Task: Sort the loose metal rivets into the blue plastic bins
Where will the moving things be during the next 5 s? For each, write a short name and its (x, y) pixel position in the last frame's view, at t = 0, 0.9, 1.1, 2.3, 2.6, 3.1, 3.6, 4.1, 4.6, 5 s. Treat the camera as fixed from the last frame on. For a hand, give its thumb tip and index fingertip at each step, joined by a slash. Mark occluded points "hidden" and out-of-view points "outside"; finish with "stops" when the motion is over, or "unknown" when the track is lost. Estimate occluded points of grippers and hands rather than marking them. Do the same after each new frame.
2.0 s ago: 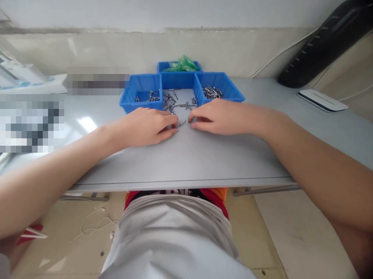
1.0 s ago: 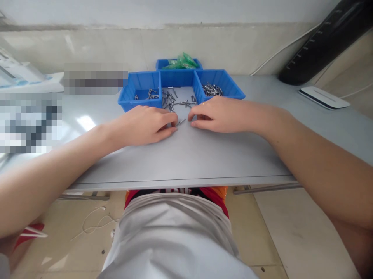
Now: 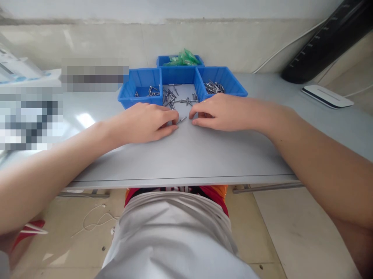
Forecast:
right hand: (198, 121)/(192, 123) (197, 121)/(192, 123) (198, 121)/(192, 123) (194, 122)/(194, 125) (195, 122)/(195, 126) (194, 121)/(195, 126) (194, 121)/(195, 126) (195, 120)/(194, 125) (190, 120)/(186, 121) (190, 121)/(186, 122)

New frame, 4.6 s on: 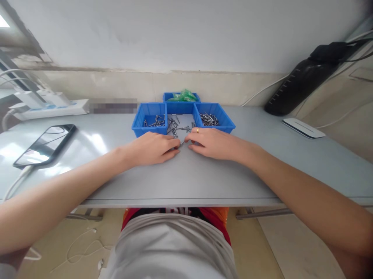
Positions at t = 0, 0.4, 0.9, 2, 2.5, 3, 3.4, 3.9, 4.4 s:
right hand: (191, 145)/(188, 146) (191, 146)/(187, 147) (191, 146)/(186, 143) (192, 147)/(195, 150) (193, 147)/(195, 150) (192, 147)/(195, 150) (193, 149)/(196, 152) stops

